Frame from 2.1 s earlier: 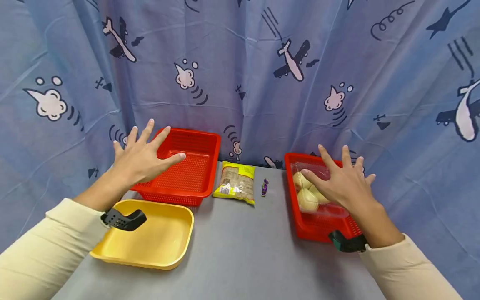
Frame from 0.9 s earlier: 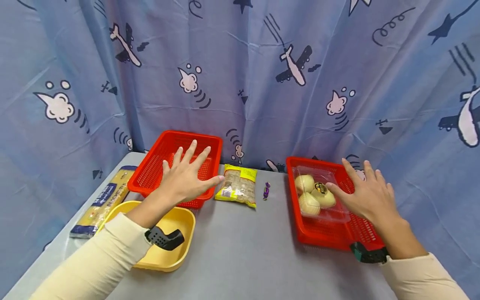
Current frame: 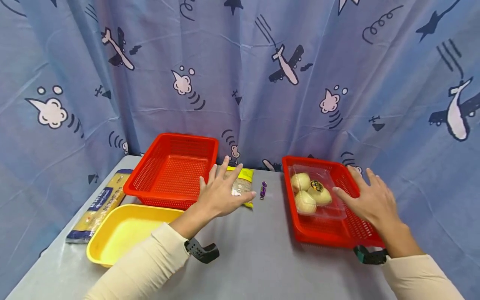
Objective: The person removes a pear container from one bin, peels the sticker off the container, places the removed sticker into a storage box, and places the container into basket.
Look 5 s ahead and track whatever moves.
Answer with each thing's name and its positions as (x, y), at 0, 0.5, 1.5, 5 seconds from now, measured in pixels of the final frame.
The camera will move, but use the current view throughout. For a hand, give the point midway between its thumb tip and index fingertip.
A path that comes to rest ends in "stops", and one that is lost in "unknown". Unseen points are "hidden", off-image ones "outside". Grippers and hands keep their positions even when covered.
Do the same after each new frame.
left hand: (256, 178) (271, 185) (293, 201) (314, 217)
right hand: (350, 177) (353, 179) (354, 183) (334, 192)

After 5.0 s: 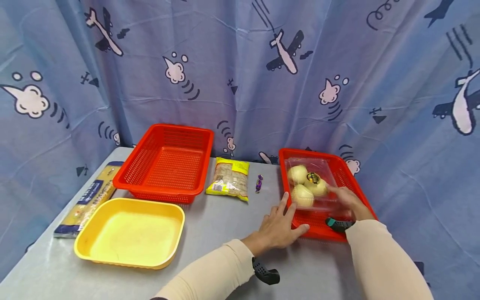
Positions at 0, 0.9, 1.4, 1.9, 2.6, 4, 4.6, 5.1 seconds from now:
clear plastic container of pears: (313, 184) (320, 182) (323, 176) (326, 172) (324, 171) (285, 167) (259, 177) (247, 191)
left hand: (310, 213) (311, 213) (311, 214) (310, 211) (305, 175) (269, 162) (244, 175) (230, 191)
right hand: (332, 187) (343, 182) (349, 178) (353, 173) (353, 174) (313, 171) (295, 187) (282, 202)

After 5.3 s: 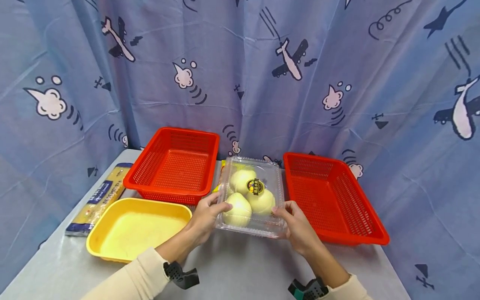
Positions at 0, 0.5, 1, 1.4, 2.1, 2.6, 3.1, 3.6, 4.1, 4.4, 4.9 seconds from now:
clear plastic container of pears: (251, 197) (246, 209) (244, 217) (245, 221) (245, 224) stops
left hand: (235, 197) (230, 210) (229, 219) (230, 223) (230, 227) (229, 230) stops
right hand: (283, 208) (277, 221) (274, 229) (274, 232) (273, 235) (273, 236) (281, 222) (281, 206) (271, 194) (265, 192) (257, 197)

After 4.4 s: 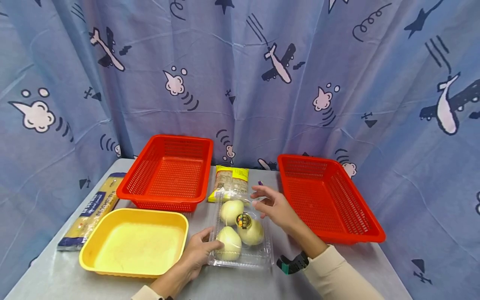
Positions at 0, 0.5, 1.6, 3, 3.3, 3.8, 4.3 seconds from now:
round black and yellow sticker: (244, 221) (244, 221) (242, 221) (245, 223) (244, 222) (240, 224) (236, 226)
right hand: (260, 195) (252, 200) (251, 213) (256, 213) (257, 212) (257, 215) (256, 216)

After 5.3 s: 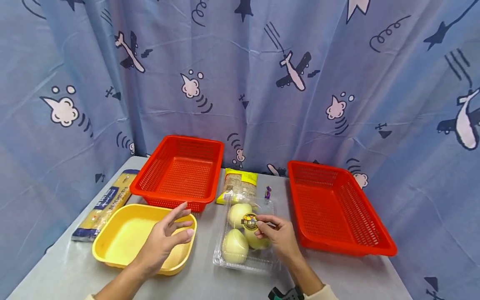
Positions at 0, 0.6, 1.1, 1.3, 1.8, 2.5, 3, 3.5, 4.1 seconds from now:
left hand: (199, 215) (171, 211) (156, 212) (148, 211) (134, 216) (119, 225) (121, 229) (127, 234) (126, 235)

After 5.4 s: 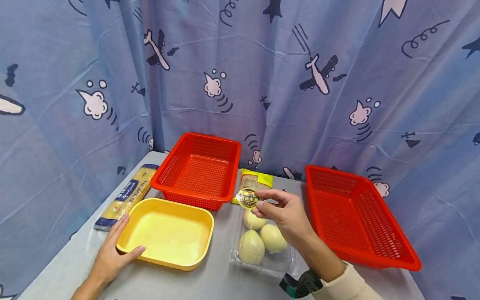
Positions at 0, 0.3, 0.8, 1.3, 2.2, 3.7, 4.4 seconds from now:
round black and yellow sticker: (248, 197) (236, 195) (216, 194) (195, 197) (170, 203) (161, 220) (161, 230)
right hand: (264, 200) (252, 197) (232, 196) (211, 198) (185, 204) (174, 218) (174, 227)

